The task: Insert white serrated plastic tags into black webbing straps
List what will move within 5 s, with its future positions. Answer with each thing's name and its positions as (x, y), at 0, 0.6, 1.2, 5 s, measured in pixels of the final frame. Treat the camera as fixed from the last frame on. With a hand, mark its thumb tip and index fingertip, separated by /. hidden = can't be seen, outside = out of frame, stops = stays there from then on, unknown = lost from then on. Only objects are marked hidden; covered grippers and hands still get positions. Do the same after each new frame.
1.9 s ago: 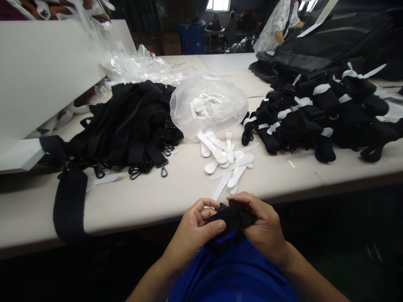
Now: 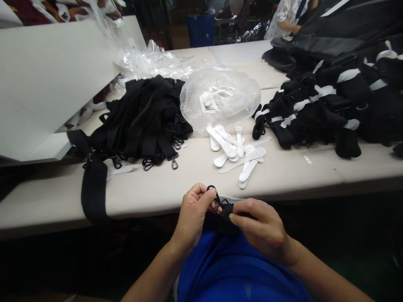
black webbing strap: (223, 216) (223, 220) (207, 224) (240, 221)
white serrated plastic tag: (246, 200) (240, 207) (236, 211) (269, 152)
left hand: (216, 188)/(211, 199) (206, 216)/(206, 220) (162, 219)/(154, 227) (255, 196)/(258, 159)
right hand: (240, 218)/(229, 223) (234, 209)/(235, 214) (242, 213)/(243, 218) (235, 231)/(217, 224)

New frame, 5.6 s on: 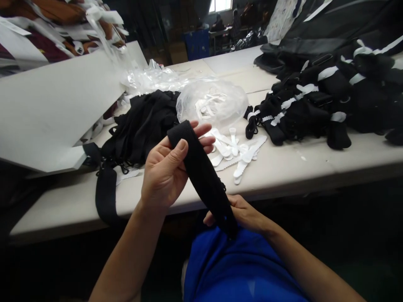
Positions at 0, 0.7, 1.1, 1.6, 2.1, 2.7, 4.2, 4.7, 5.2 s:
black webbing strap: (203, 176) (200, 167) (199, 148) (198, 158) (227, 206) (234, 201) hidden hidden (212, 190)
white serrated plastic tag: hidden hidden hidden hidden hidden hidden (229, 162) (271, 110) (247, 156)
left hand: (187, 138)/(196, 123) (206, 145)/(202, 121) (204, 130)/(205, 93) (197, 139)/(199, 109) unknown
right hand: (217, 203)/(209, 219) (221, 181)/(199, 201) (221, 154)/(194, 176) (222, 159)/(192, 183) (243, 172)/(232, 154) (238, 171)/(225, 166) (233, 164)/(234, 161) (271, 119)/(270, 120) (247, 153)/(249, 154)

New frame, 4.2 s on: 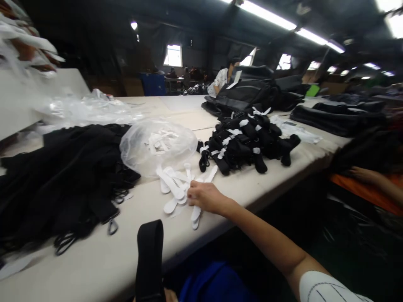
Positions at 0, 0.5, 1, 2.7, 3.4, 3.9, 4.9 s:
black webbing strap: hidden hidden (161, 256) hidden (155, 276) (154, 275) (156, 238)
white serrated plastic tag: (184, 204) (212, 153) (198, 197) (175, 251) (171, 275) (167, 275) (153, 230)
right hand: (189, 204)/(189, 201) (213, 160)/(213, 159) (197, 196)/(200, 195) (178, 259)/(176, 248) (183, 252)/(172, 247) (177, 275)/(162, 278) (155, 236)/(156, 235)

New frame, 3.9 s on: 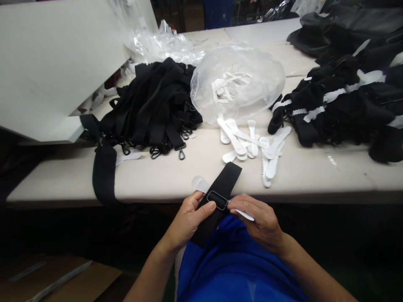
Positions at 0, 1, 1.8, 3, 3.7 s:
black webbing strap: (217, 201) (220, 176) (211, 184) (211, 184) (195, 173)
white serrated plastic tag: (229, 208) (218, 170) (210, 163) (212, 165) (190, 156)
left hand: (216, 201)/(217, 196) (216, 183)/(219, 176) (208, 164)/(211, 168) (212, 161)/(212, 162) (184, 156)/(185, 158)
right hand: (237, 213)/(227, 208) (221, 175)/(221, 174) (210, 166)/(218, 170) (213, 164)/(213, 164) (217, 175)/(213, 180)

